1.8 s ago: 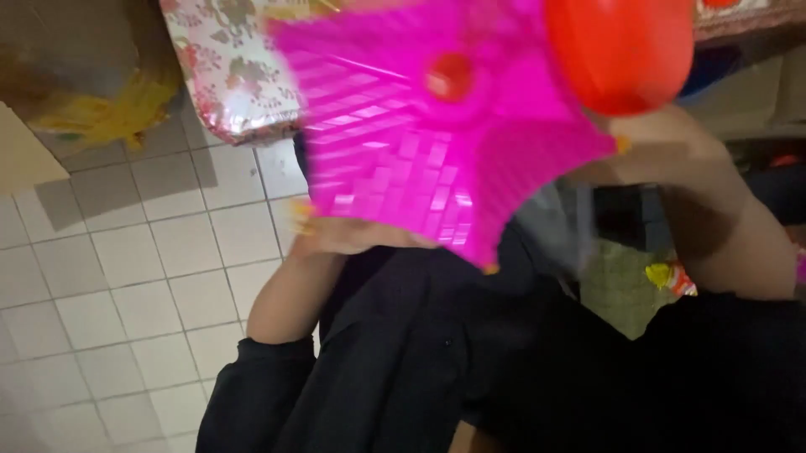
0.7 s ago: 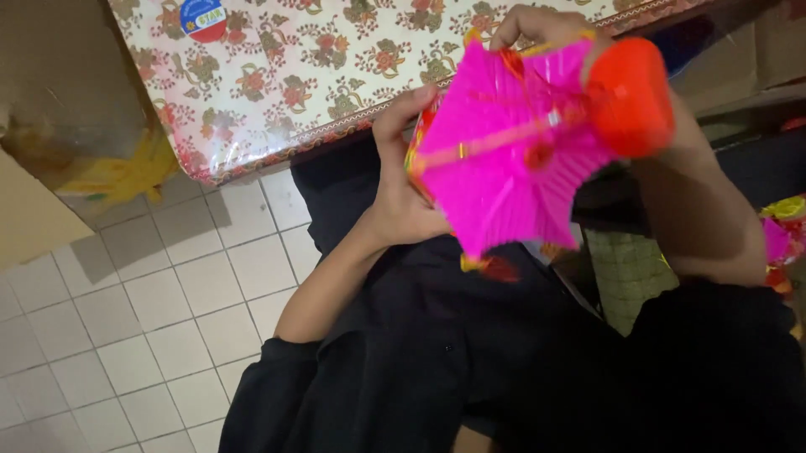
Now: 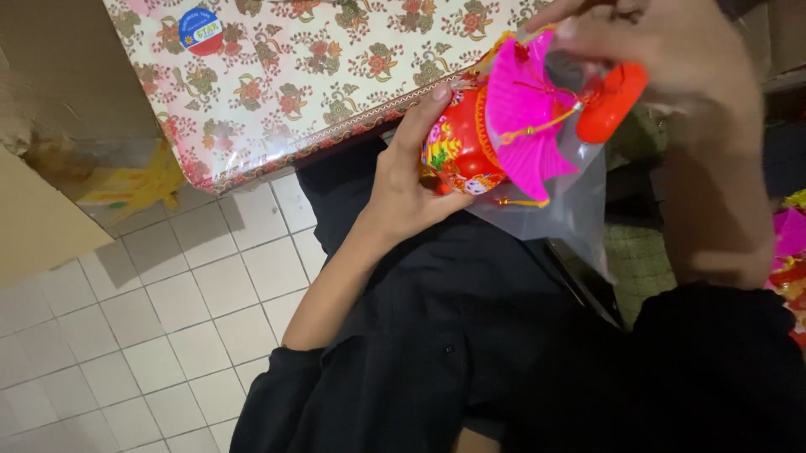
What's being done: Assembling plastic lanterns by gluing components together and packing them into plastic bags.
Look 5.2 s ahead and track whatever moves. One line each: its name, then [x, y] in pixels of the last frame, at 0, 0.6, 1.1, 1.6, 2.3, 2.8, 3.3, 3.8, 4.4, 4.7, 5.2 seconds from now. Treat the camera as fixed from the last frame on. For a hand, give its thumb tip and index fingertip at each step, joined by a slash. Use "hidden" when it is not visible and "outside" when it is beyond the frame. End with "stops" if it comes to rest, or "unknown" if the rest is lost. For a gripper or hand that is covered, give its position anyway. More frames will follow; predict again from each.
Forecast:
small red lantern with pink roof: [489, 132] [491, 132] [496, 118] [474, 99] [506, 114] [491, 141] [501, 152] [576, 127] [474, 167] [528, 148] [435, 174]
clear plastic bag: [560, 195] [567, 190] [559, 196] [552, 180] [535, 189] [527, 193] [548, 170] [596, 118] [563, 114] [569, 92] [504, 70]
left hand: [485, 184]/[436, 101] [509, 204]/[467, 76] [525, 184]/[497, 64] [497, 154]/[482, 28] [464, 169]/[509, 99] [440, 171]/[506, 145] [511, 231]/[521, 115] [459, 131]/[441, 161] [453, 222]/[368, 139] [458, 187]/[393, 29] [343, 76]/[343, 80]
right hand: [560, 39]/[560, 46] [579, 46]/[585, 42] [610, 46]/[608, 38] [647, 36]/[643, 34] [614, 17]/[620, 2] [565, 43]/[583, 65] [562, 58]/[565, 48] [741, 38]/[736, 1] [722, 136]/[716, 104] outside [612, 170]/[564, 84]

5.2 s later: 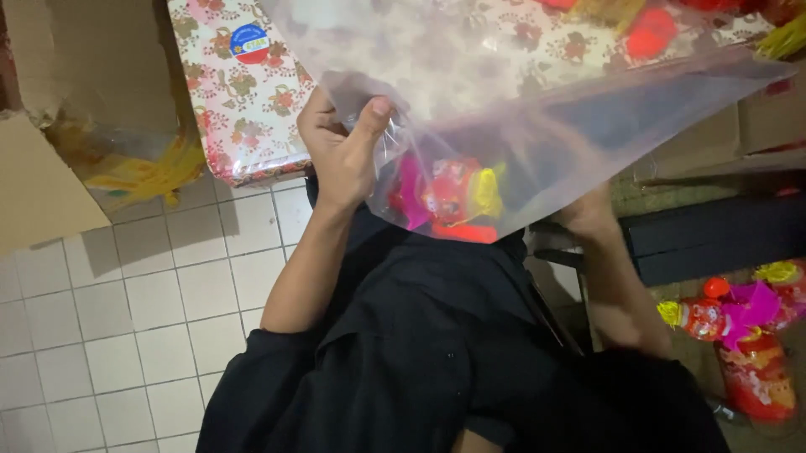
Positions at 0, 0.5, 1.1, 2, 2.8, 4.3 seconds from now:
small red lantern with pink roof: [447, 193] [478, 185] [479, 226] [467, 183] [645, 53] outside
clear plastic bag: [516, 113] [538, 94] [505, 143] [508, 157] [644, 39] outside
left hand: [385, 97]/[382, 102] [405, 190]/[384, 109] [363, 176]/[366, 166] [356, 94]/[331, 85] [573, 74]/outside outside
right hand: [599, 210]/[564, 134] [580, 145]/[559, 148] [633, 170]/[631, 176] [599, 223]/[590, 148] [746, 101]/[795, 43] outside

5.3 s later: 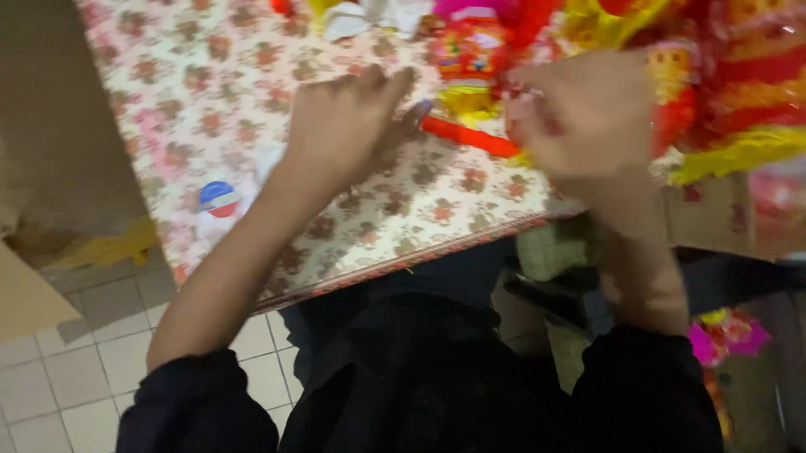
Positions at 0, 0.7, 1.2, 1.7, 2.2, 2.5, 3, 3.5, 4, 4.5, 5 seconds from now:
small red lantern with pink roof and yellow fringe: outside outside outside outside outside [224, 6] [219, 50] [240, 51] [238, 40] [252, 51] [217, 43]
orange lantern handle tube: [281, 6] [281, 6] [281, 6] [290, 17] [299, 30] [305, 38] [382, 83] [410, 90] [389, 75] [380, 87] [394, 77]
orange handle cap: hidden hidden hidden hidden hidden outside [347, 55] [366, 18] [336, 14] [334, 70] [302, 86]
white cloth: [267, 164] [338, 127] [347, 70] [373, 100] [374, 106] [374, 98] [356, 82] [332, 61] stops
white cloth: [375, 16] [387, 4] [355, 20] [347, 34] [350, 32] [355, 44] [332, 33] [302, 18] stops
left hand: [422, 110]/[409, 91] [324, 130]/[326, 115] [332, 94]/[314, 44] unknown
right hand: [561, 91]/[554, 75] [368, 63]/[394, 40] [351, 72]/[335, 43] [370, 71]/[368, 46] [362, 78]/[360, 53] [363, 64]/[370, 46] [341, 95]/[344, 70] [392, 39]/[354, 75] [368, 30]/[340, 43] [379, 70]/[367, 72] [398, 60]/[376, 56]

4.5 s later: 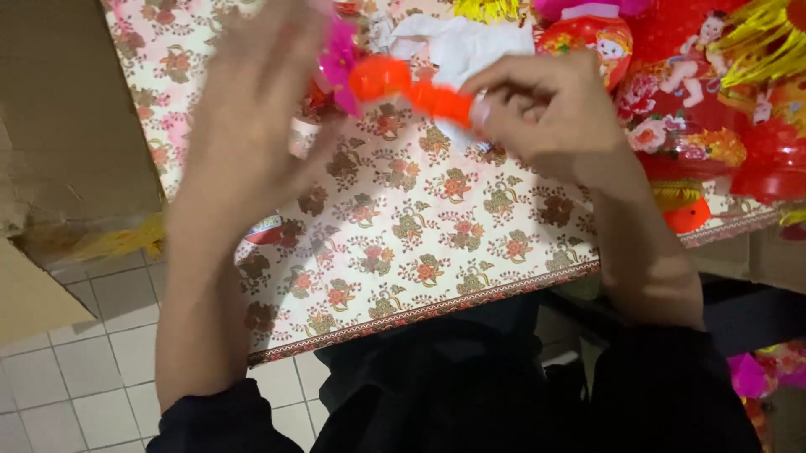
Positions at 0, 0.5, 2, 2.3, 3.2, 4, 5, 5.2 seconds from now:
small red lantern with pink roof and yellow fringe: [321, 69] [282, 63] stops
orange lantern handle tube: [460, 108] [489, 105] [466, 112] [470, 102] [454, 118] [452, 125] [500, 85] [489, 75]
orange handle cap: [421, 94] [385, 125] [374, 123] [366, 117] [367, 123] [381, 125] [412, 164] [418, 194]
left hand: [353, 103]/[337, 18] [403, 127]/[394, 106] [394, 130]/[386, 98] [392, 123]/[382, 96] [382, 128]/[380, 102] [395, 128]/[392, 112] [424, 160]/[420, 133] [426, 201]/[418, 168]
right hand: [481, 99]/[462, 99] [526, 96]/[491, 86] [466, 114]/[466, 95] [485, 116]/[479, 67] [459, 116]/[453, 103] [426, 133]/[437, 111] [475, 87]/[499, 58] [490, 89]/[496, 38]

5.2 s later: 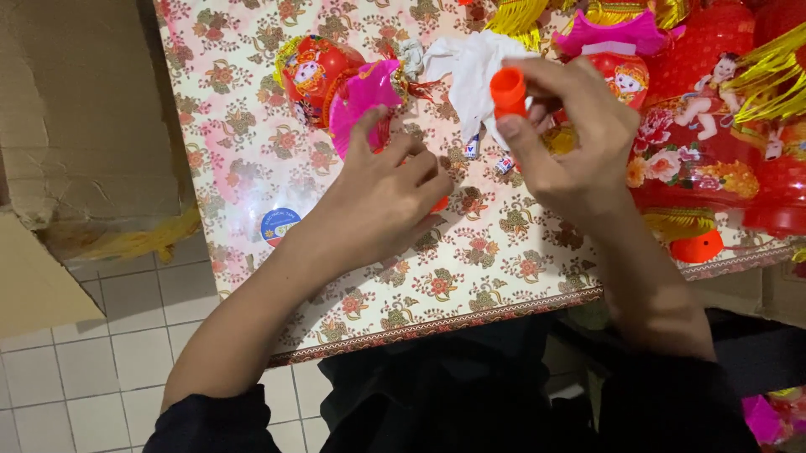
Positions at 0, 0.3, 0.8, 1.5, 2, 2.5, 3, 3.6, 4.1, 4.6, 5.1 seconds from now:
orange lantern handle tube: [510, 98] [477, 155] [409, 173] [436, 170] [433, 155] [435, 165] [429, 158] [439, 164] [444, 170] [400, 149] [379, 160]
orange handle cap: [438, 204] [420, 197] stops
blue and white battery: [472, 146] [472, 148] [470, 150] [478, 129] [505, 168] [480, 169] [586, 139] [482, 166] [468, 176] hidden hidden
left hand: [443, 213]/[438, 181] [473, 212]/[449, 142] [408, 159]/[426, 155] [451, 190]/[443, 149] [446, 165]/[440, 129] [447, 165]/[449, 136] [430, 162]/[440, 135] [451, 167]/[453, 131] [452, 176]/[460, 143] [432, 168]/[427, 152] [400, 161]/[397, 184]
right hand: [511, 110]/[519, 64] [465, 161]/[496, 127] [482, 149]/[469, 143] [478, 132]/[479, 113] [539, 170]/[544, 182] [482, 178]/[503, 166] [590, 145]/[604, 118] [483, 182]/[484, 186] [461, 188]/[476, 180] [523, 131]/[509, 135] [502, 163]/[515, 173]

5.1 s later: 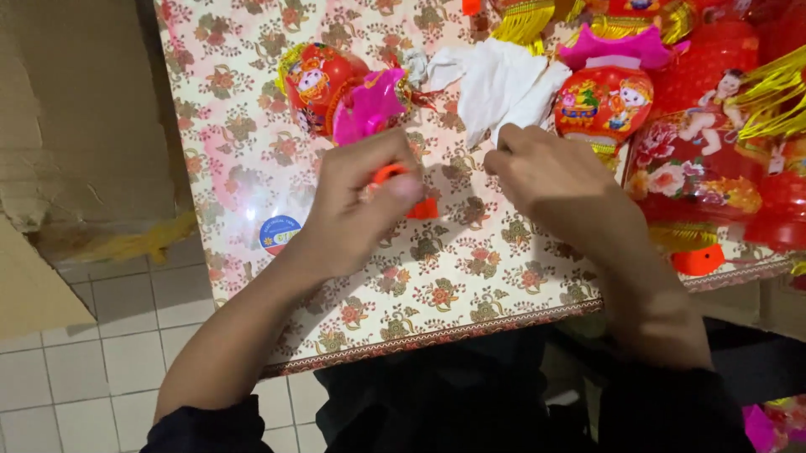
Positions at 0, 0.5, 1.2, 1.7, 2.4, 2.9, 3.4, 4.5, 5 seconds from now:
small red lantern with pink roof and yellow fringe: [327, 88] [327, 88] [327, 88] [327, 88] [327, 88] [327, 88] [327, 88] [388, 105] [394, 109]
orange lantern handle tube: [390, 176] [456, 193] [458, 187] [456, 191] [453, 205] [425, 189] [379, 165] [418, 172] [431, 180]
orange handle cap: [424, 208] [424, 208] [424, 208] [424, 208] [424, 208] [424, 208] [423, 207] [478, 161] [479, 174]
blue and white battery: [504, 164] [501, 155] [543, 192] [552, 194] [490, 216] [440, 193] hidden hidden hidden
left hand: [413, 179]/[407, 200] [472, 212]/[471, 189] [470, 205]/[471, 170] [460, 201]/[471, 174] [459, 211]/[477, 183] [441, 216]/[446, 196] [373, 153]/[384, 173] [431, 188]/[447, 144] [435, 198]/[450, 163]
right hand: [507, 176]/[520, 186] [491, 159]/[503, 143] [517, 207]/[523, 196] [542, 209]/[550, 168] [469, 228]/[503, 222] [483, 209]/[479, 187] [434, 217]/[432, 193] [469, 171]/[487, 150] [477, 189]/[487, 178]

